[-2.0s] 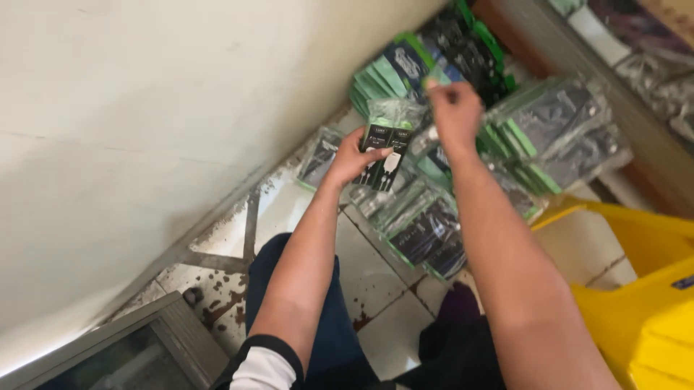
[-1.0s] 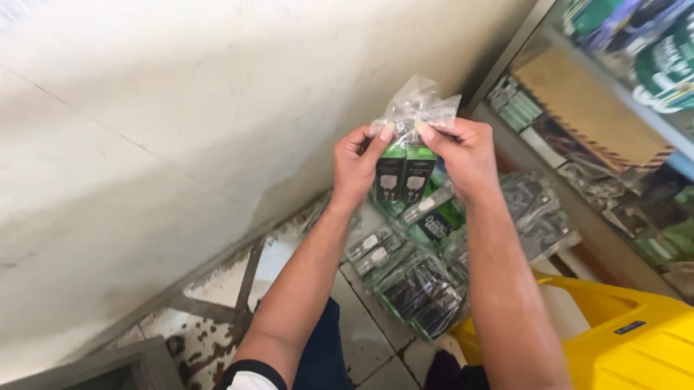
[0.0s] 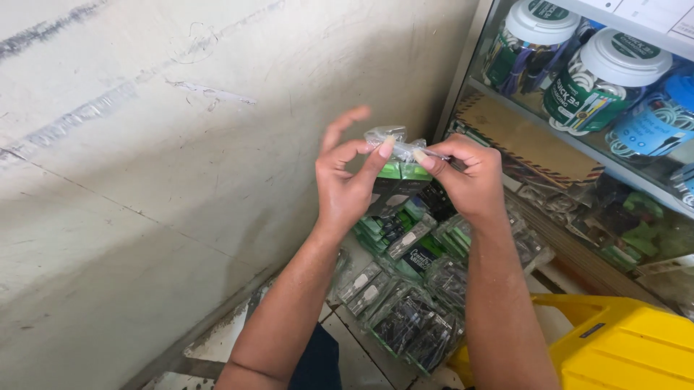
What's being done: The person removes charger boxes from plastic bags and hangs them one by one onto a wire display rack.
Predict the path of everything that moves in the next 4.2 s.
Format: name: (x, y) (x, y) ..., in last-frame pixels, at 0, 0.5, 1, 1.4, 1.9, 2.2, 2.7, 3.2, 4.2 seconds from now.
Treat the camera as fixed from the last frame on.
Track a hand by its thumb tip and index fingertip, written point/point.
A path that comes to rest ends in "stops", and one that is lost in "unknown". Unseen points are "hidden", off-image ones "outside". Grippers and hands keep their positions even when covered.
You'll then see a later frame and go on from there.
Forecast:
bagged pair of black and green charger boxes: (399, 182) (403, 151) (429, 115) outside hidden hidden hidden hidden hidden
left hand: (385, 147)/(379, 146) (398, 105)/(397, 111) (404, 66)/(386, 63) outside unknown
right hand: (423, 158)/(424, 154) (428, 126)/(433, 121) (453, 77)/(456, 75) outside unknown

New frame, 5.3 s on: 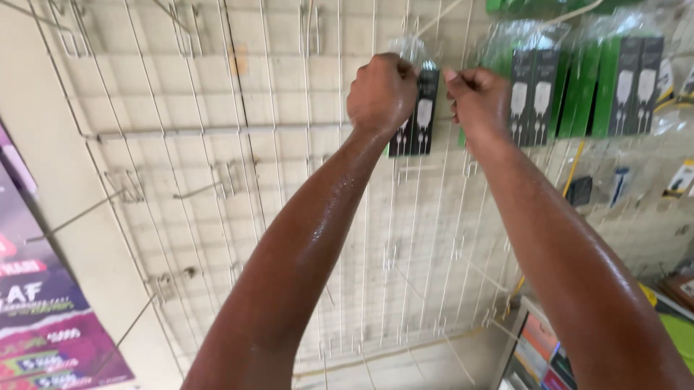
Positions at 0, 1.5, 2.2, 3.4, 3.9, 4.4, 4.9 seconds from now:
left hand: (413, 72)/(408, 77) outside outside outside outside outside outside
right hand: (446, 74)/(447, 84) outside outside outside outside outside outside

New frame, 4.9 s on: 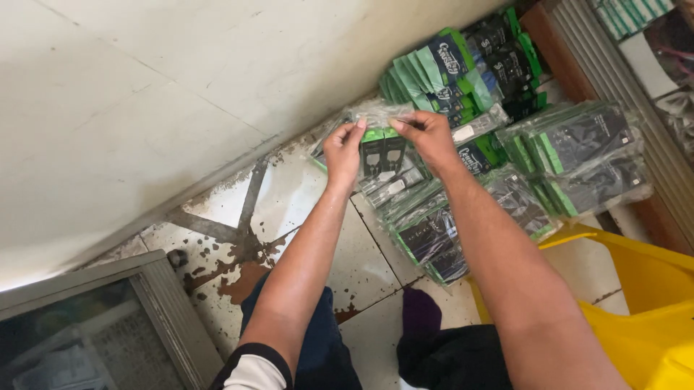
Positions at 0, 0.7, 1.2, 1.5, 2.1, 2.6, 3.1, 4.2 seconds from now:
bagged pair of black and green charger boxes: (381, 149) (369, 152) (371, 147) (372, 149) (344, 138) (217, 155) hidden hidden
left hand: (362, 123)/(366, 130) (358, 129)/(356, 138) (350, 112)/(353, 120) (346, 109)/(353, 117) (305, 88)/(282, 70) (210, 45)/(215, 23) unknown
right hand: (392, 126)/(393, 121) (388, 142)/(388, 128) (395, 125)/(395, 115) (386, 132)/(388, 109) (372, 89)/(374, 81) (305, 66)/(305, 22) unknown

